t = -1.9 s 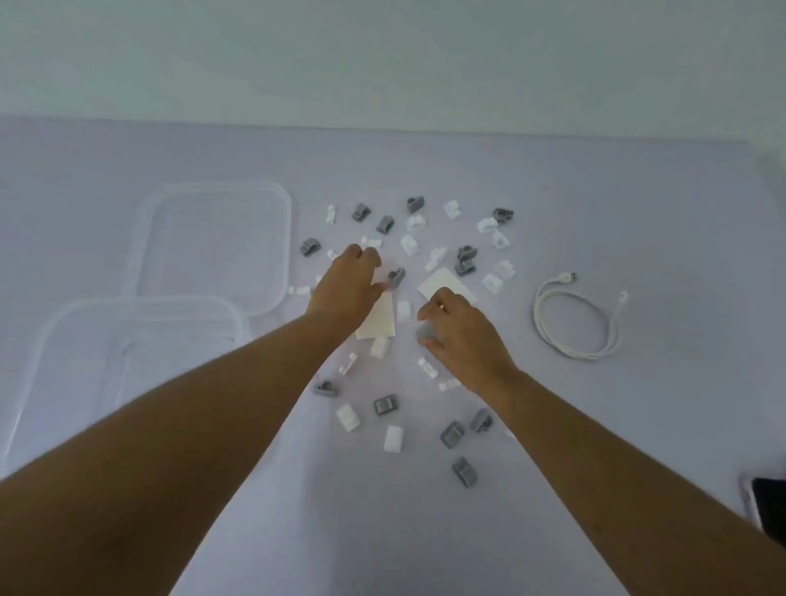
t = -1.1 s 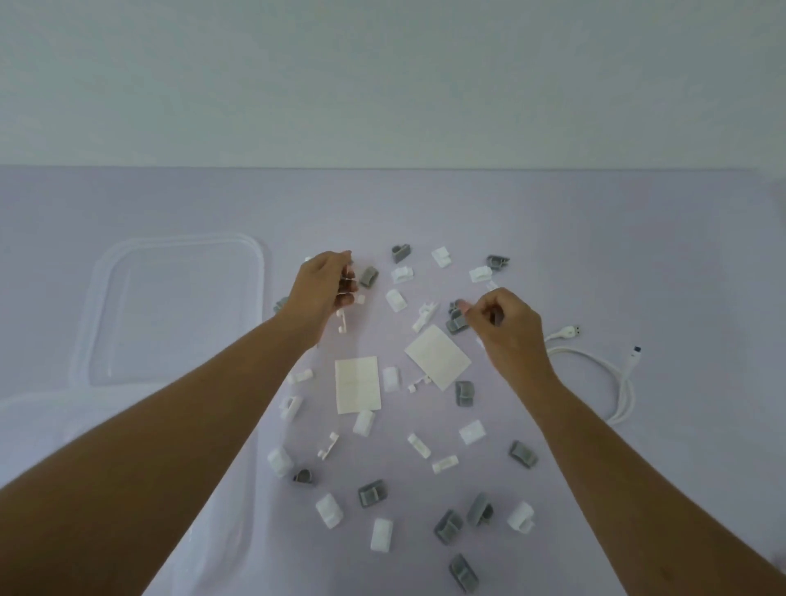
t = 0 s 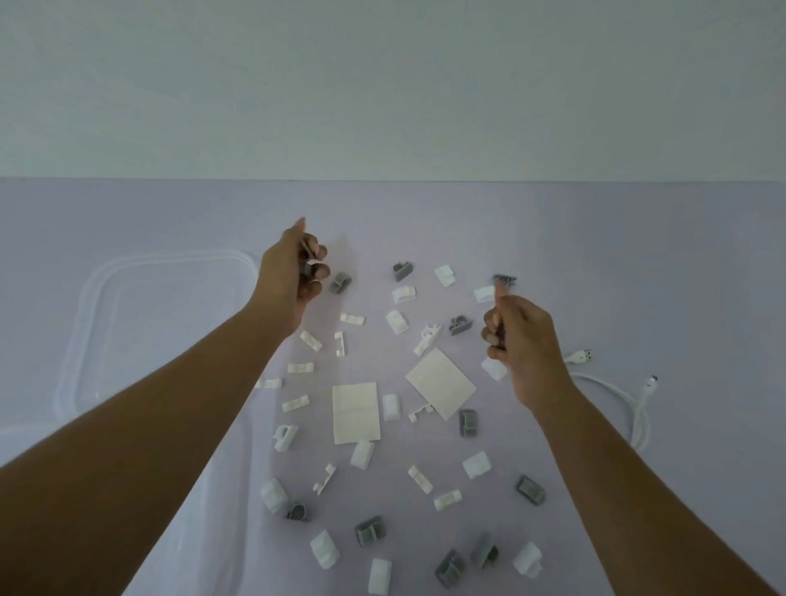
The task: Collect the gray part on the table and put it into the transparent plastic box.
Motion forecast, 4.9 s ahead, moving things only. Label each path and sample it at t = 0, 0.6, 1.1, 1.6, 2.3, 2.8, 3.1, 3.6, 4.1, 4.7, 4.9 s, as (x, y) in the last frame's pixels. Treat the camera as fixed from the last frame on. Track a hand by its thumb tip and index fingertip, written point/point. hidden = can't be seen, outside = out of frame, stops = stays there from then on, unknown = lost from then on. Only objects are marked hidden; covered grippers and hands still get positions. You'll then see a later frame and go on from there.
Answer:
bunch of gray plastic clips: (308, 258) (349, 253) (383, 249) (409, 266) (229, 289) (175, 344) (132, 388) (53, 468) outside outside outside
bunch of gray plastic clips: (501, 332) (523, 297) (540, 270) (499, 281) (466, 320) (424, 371) (391, 410) (332, 481) (81, 595) outside outside
left hand: (307, 225)/(319, 250) (357, 258)/(334, 276) (399, 218)/(397, 242) (411, 258)/(387, 255) (233, 244)/(249, 255) (289, 320)/(259, 310) (291, 320)/(273, 313) (85, 395)/(98, 419) (58, 593)/(91, 580) (67, 570)/outside (77, 521)/(91, 542)
right hand: (493, 286)/(494, 318) (451, 325)/(464, 319) (516, 258)/(513, 251) (499, 283)/(509, 270) (469, 265)/(467, 299) (461, 398)/(484, 379) (464, 438)/(482, 405) (306, 429)/(273, 446) outside (105, 575)/(105, 572) (216, 468)/(211, 462)

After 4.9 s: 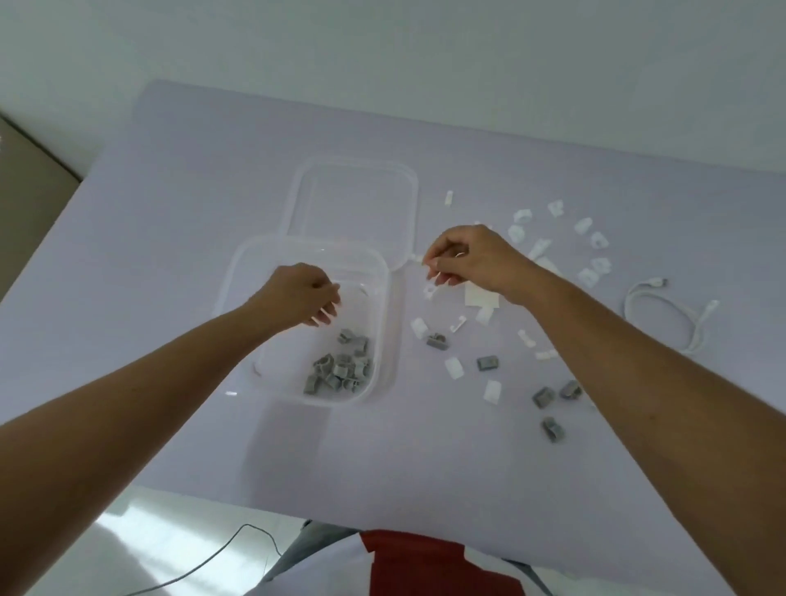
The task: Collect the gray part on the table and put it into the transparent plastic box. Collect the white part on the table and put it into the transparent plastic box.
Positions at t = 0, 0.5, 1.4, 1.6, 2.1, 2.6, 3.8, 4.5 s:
bunch of gray plastic clips: hidden (445, 339) (532, 385) (551, 394) (561, 387) (573, 378) (271, 340) (326, 373)
bunch of gray plastic clips: hidden (488, 363) (646, 374) (601, 394) (604, 386) (661, 359) (360, 307) (350, 359)
left hand: (337, 286)/(336, 305) (447, 339)/(448, 321) (557, 355)/(536, 357) (563, 401)/(541, 367) (574, 358)/(567, 373) (606, 380)/(572, 386) (291, 310)/(302, 324) (327, 308)/(327, 318)
right hand: (434, 264)/(428, 263) (493, 361)/(492, 346) (635, 354)/(647, 357) (585, 394)/(599, 381) (591, 374)/(598, 379) (639, 342)/(649, 362) (350, 319)/(341, 323) (385, 327)/(369, 321)

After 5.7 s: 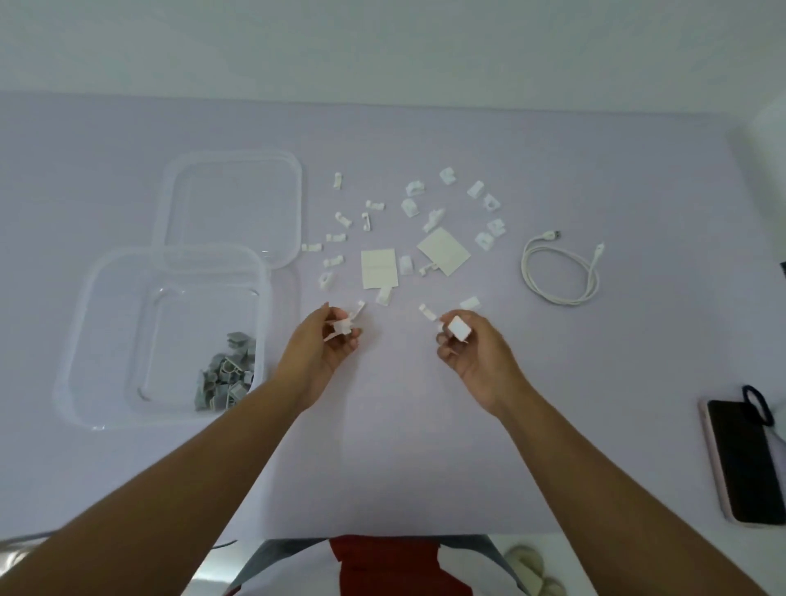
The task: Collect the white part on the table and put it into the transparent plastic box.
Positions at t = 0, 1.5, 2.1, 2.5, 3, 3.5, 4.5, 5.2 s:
bunch of white plastic clips: (340, 328) hidden (355, 251) (352, 240) (349, 225) (345, 208) hidden (114, 399)
bunch of white plastic clips: (458, 328) hidden (459, 244) (481, 213) (435, 215) (442, 201) (159, 390) (146, 402)
left hand: (332, 305)/(345, 318) (341, 273)/(315, 266) (359, 230)/(370, 237) (415, 231)/(391, 240) (414, 246)/(405, 232) (351, 187)/(367, 188) (134, 391)/(153, 376) (131, 343)/(130, 325)
right hand: (457, 315)/(446, 319) (388, 301)/(388, 277) (467, 233)/(449, 237) (466, 179)/(469, 199) (434, 214)/(437, 204) (434, 172)/(428, 186) (148, 376)/(150, 386) (170, 345)/(171, 351)

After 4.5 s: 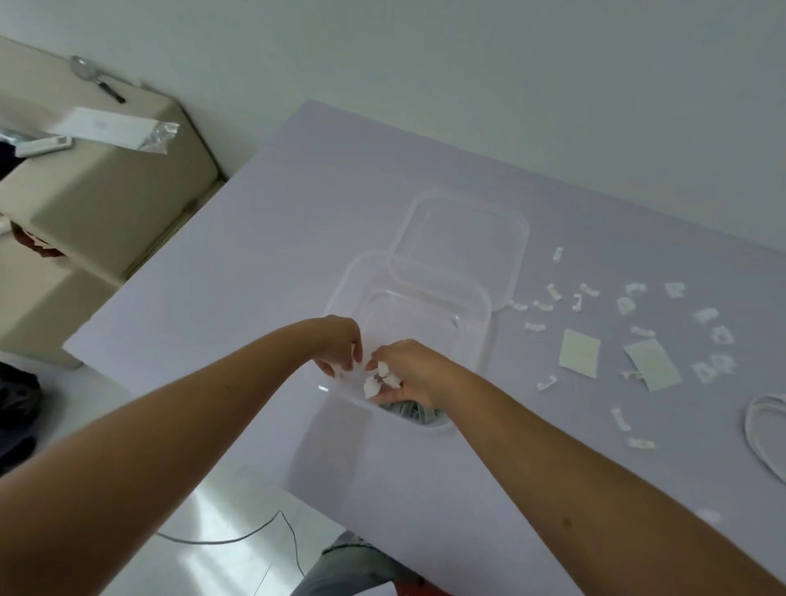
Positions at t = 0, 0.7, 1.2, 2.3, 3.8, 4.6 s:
bunch of white plastic clips: hidden hidden hidden (656, 285) (705, 322) (710, 374)
bunch of white plastic clips: hidden hidden hidden (716, 270) outside (739, 363)
left hand: (348, 368)/(359, 361) (374, 331)/(369, 314) (535, 266)/(537, 269) (659, 275)/(657, 275) (734, 305)/(729, 320) (731, 378)/(705, 349)
right hand: (371, 363)/(366, 371) (404, 348)/(397, 352) (632, 318)/(627, 316) (728, 276)/(730, 275) outside (735, 360)/(747, 364)

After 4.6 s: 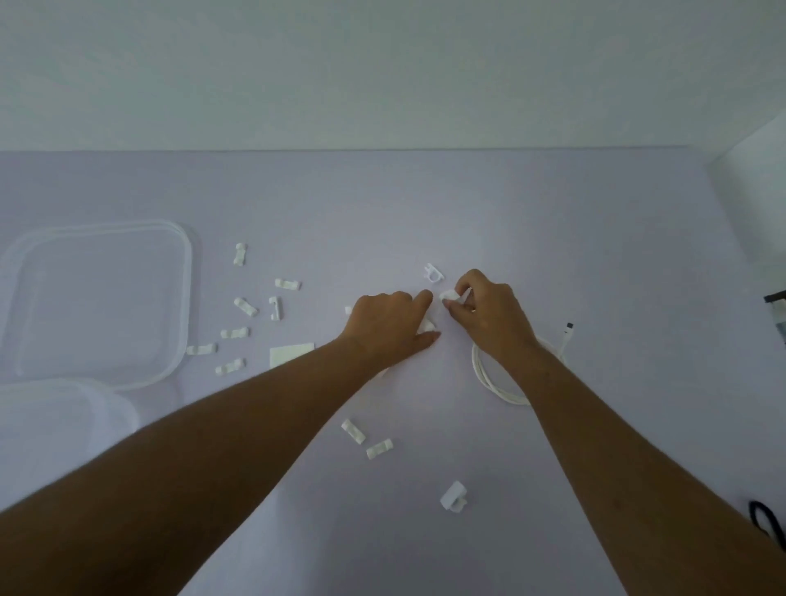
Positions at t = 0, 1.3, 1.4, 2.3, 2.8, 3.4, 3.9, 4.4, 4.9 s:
bunch of white plastic clips: (426, 326) outside outside hidden hidden hidden hidden hidden hidden
bunch of white plastic clips: (452, 296) outside outside hidden hidden hidden hidden hidden hidden
few white plastic clips: hidden hidden hidden hidden hidden (329, 464) (286, 448) (242, 432) hidden
narrow white plastic clip: (379, 449) (379, 449) (379, 449) (379, 449) (379, 449) (379, 449) (371, 450) (398, 484) (428, 382)
left hand: (442, 323)/(418, 298) outside outside (213, 489)/(219, 479) (477, 507)/(460, 456) (325, 420)/(339, 447) (264, 424)/(231, 408) (250, 401)/(247, 432) (335, 379)/(307, 414)
right hand: (446, 296)/(461, 293) outside outside (335, 485)/(328, 476) (539, 464)/(529, 457) (420, 418)/(424, 419) (364, 455)/(394, 436) (372, 469)/(406, 449) (428, 340)/(425, 355)

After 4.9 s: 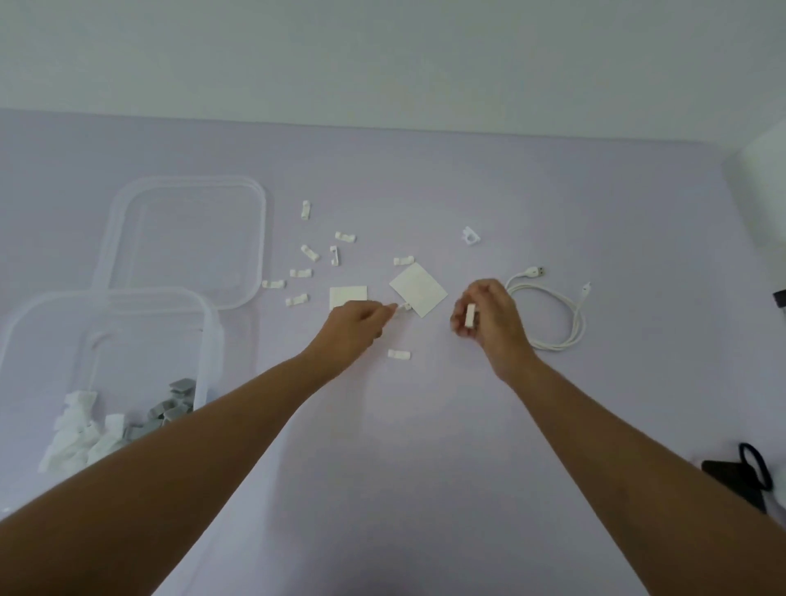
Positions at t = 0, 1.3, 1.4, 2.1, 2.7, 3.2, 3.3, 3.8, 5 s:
few white plastic clips: hidden (236, 314) (171, 321) outside (14, 409) (48, 376) (50, 380) (61, 409) hidden
narrow white plastic clip: (470, 316) hidden hidden hidden hidden (142, 351) (145, 357) (103, 355) (100, 335)
white plastic clip: (470, 236) (298, 266) (234, 285) (35, 424) hidden hidden hidden hidden hidden
left hand: (395, 306)/(373, 330) (236, 278)/(231, 324) (149, 286)/(142, 331) outside (5, 444)/(22, 453) (49, 356)/(67, 350) (52, 360)/(79, 353) (60, 427)/(75, 403) (274, 274)/(274, 261)
right hand: (471, 282)/(470, 293) (291, 250)/(304, 279) (216, 273)/(245, 296) (19, 434)/(65, 433) (48, 474)/(90, 451) (118, 339)/(89, 345) (120, 348)/(95, 354) (94, 353)/(76, 353) (296, 308)/(310, 298)

